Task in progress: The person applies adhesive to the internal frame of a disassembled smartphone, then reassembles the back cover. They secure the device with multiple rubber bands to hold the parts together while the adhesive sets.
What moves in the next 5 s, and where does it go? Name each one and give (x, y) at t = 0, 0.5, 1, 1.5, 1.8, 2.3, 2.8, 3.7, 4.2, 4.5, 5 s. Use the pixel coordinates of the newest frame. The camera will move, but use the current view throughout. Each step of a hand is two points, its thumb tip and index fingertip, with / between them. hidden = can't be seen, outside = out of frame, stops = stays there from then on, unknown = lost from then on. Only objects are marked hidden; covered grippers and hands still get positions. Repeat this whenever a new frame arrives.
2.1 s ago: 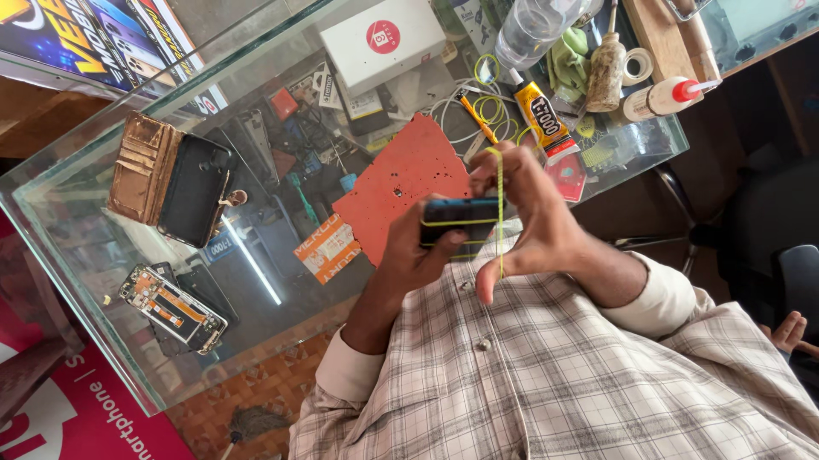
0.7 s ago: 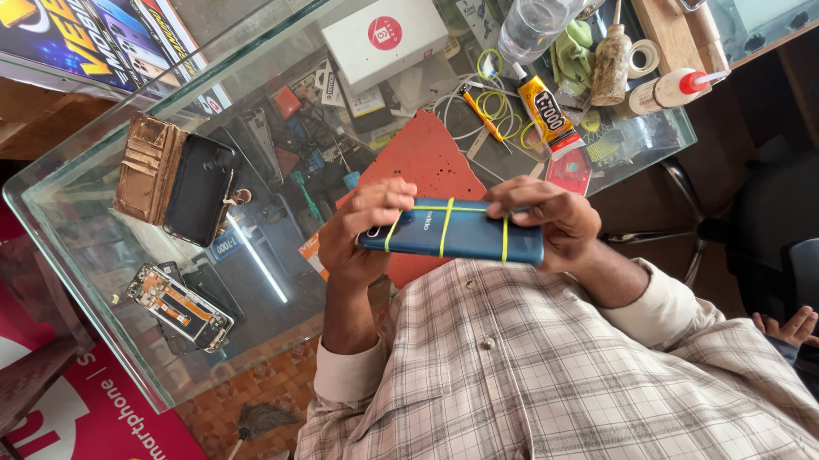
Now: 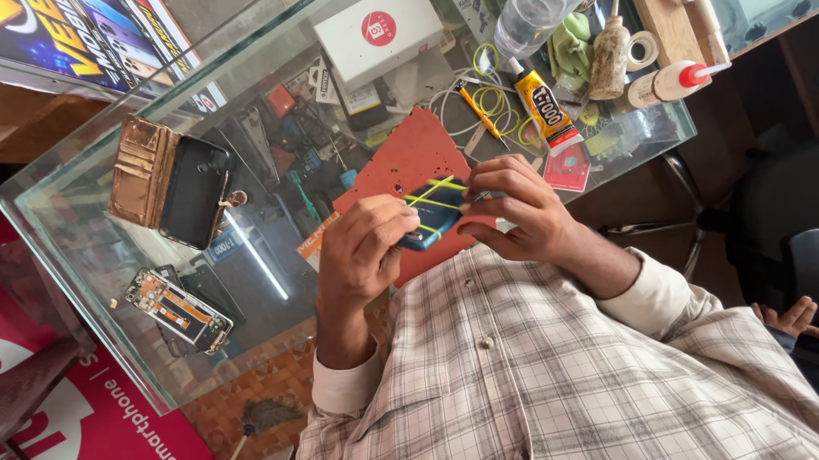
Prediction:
blue smartphone: (431, 213) (406, 205) (407, 208) (409, 205) (353, 190) (395, 205) (403, 216) (391, 207) (389, 204) (392, 213) (389, 206)
yellow-green rubber band: (447, 184) hidden hidden hidden (396, 191) (432, 227) (421, 236) hidden hidden hidden hidden
yellow-green rubber band: hidden hidden (513, 121) (433, 185) (419, 193) (389, 224) (397, 234) hidden hidden hidden hidden
yellow-green rubber band: (486, 59) (486, 59) (486, 59) (486, 59) (486, 59) (486, 59) (486, 59) (469, 80) (409, 181) (410, 178) (397, 191)
left hand: (405, 229)/(410, 219) (411, 204)/(401, 187) (410, 200)/(402, 170) (407, 192)/(401, 182) (292, 181)/(293, 184) (350, 174)/(347, 163) (391, 190)/(388, 182) (394, 188)/(386, 172) (393, 187)/(380, 170) (394, 194)/(384, 160) (393, 188)/(383, 184)
right hand: (463, 226)/(468, 203) (521, 123)/(516, 110) (501, 103)/(504, 97) (456, 193)/(447, 189) (476, 198)/(471, 191) (458, 196)/(449, 165) (476, 165)/(480, 157) (472, 77)/(481, 74) (427, 198)/(427, 189) (439, 177)/(438, 168) (429, 199)/(427, 188)

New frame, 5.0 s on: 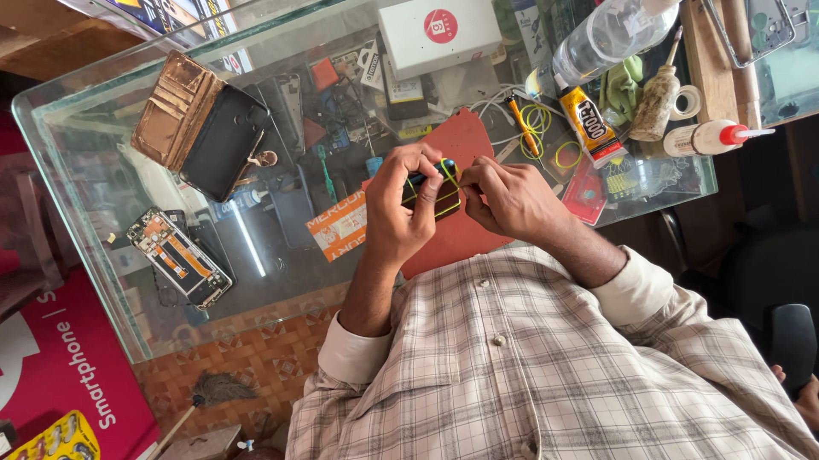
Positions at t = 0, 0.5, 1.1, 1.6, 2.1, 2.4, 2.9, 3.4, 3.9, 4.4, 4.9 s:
blue smartphone: (433, 189) (441, 191) (401, 176) (440, 185) (469, 203) (459, 183) (454, 196) (434, 196) (427, 199) stops
yellow-green rubber band: hidden hidden (434, 193) (491, 175) (510, 199) (506, 189) (485, 235) (464, 236) (457, 238) stops
yellow-green rubber band: hidden hidden hidden (440, 190) (467, 204) (454, 197) (443, 208) (423, 205) (417, 208) stops
yellow-green rubber band: (448, 175) (447, 178) (417, 175) (441, 166) (470, 181) (461, 165) (465, 188) (444, 184) (438, 185) (437, 180) (435, 187)
left hand: (440, 172)/(432, 166) (448, 177)/(443, 165) (339, 141)/(337, 131) (356, 186)/(399, 166) (384, 224)/(417, 183) (367, 227)/(393, 128) (377, 169)/(408, 158) (348, 172)/(395, 146) (341, 177)/(401, 138) (346, 174)/(386, 153) (337, 166)/(383, 123)
right hand: (467, 193)/(470, 181) (473, 188)/(476, 177) (483, 200)/(486, 193) (496, 199)/(512, 208) (498, 223)/(497, 224) (489, 221)/(498, 226) (492, 236)/(499, 186) (487, 215)/(472, 188) (482, 211)/(466, 187) (486, 207)/(469, 183) (485, 246)/(467, 180)

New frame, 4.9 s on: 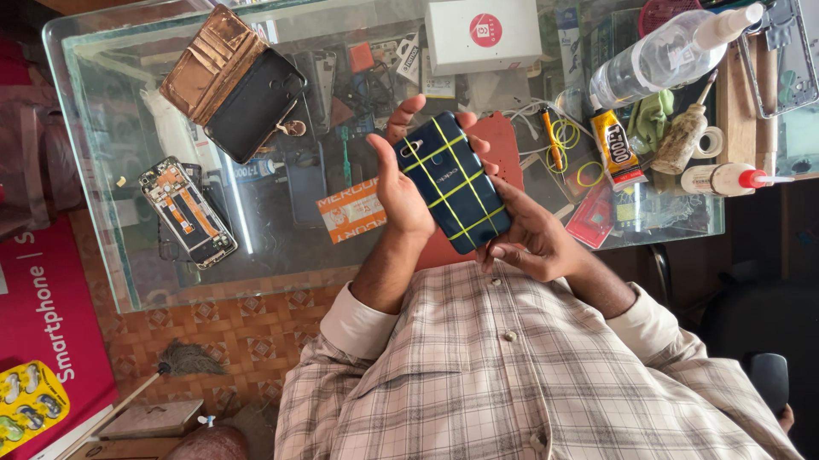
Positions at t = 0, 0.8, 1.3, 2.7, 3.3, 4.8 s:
blue smartphone: (453, 183) (468, 210) (450, 197) (281, 193) stops
yellow-green rubber band: (477, 224) (469, 235) (464, 242) (279, 226) stops
yellow-green rubber band: (440, 192) (443, 198) (444, 202) (268, 192) stops
yellow-green rubber band: (465, 174) (466, 181) (467, 185) (286, 193) stops
bunch of yellow-green rubber bands: (564, 138) (564, 138) (564, 138) (557, 152) (591, 168) (551, 193)
left hand: (369, 137)/(423, 103) (467, 190)/(475, 181) (420, 243)/(441, 145) (414, 174)/(397, 153) (551, 158)/(552, 154) (555, 190)/(549, 187)
right hand: (495, 246)/(489, 178) (496, 242)/(495, 214) (482, 249)/(469, 208) (571, 149)/(555, 129) (592, 186)/(589, 172) (554, 209)/(556, 194)

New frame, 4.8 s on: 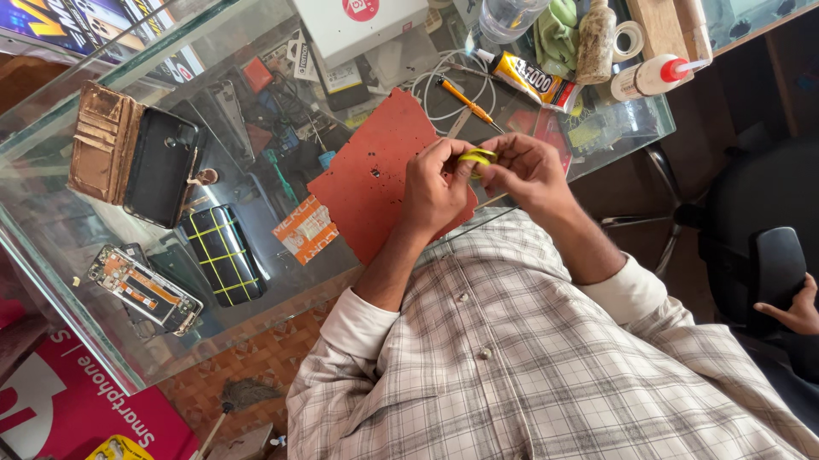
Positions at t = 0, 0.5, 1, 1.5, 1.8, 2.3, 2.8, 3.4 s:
bunch of yellow-green rubber bands: (476, 157) (478, 211) (545, 221) (552, 175) (557, 145) (583, 80) (556, 64) (541, 170)
orange screwdriver: (468, 103) (468, 103) (468, 103) (468, 103) (468, 103) (480, 110) (465, 83) (504, 103)
yellow T-7000 glue tube: (532, 79) (532, 79) (532, 79) (532, 79) (532, 79) (532, 79) (506, 71) (521, 77)
left hand: (476, 154)/(471, 152) (442, 208)/(444, 222) (471, 222)/(483, 218) (457, 208)/(468, 210) (459, 197)/(470, 191) (467, 109)/(467, 104) (473, 87)/(459, 73) (529, 192)/(534, 179)
right hand: (487, 171)/(486, 153) (514, 219)/(502, 235) (537, 238)/(539, 231) (537, 182)/(544, 170) (527, 169)/(529, 163) (527, 116)/(551, 97) (506, 92)/(525, 81) (566, 173)/(551, 193)

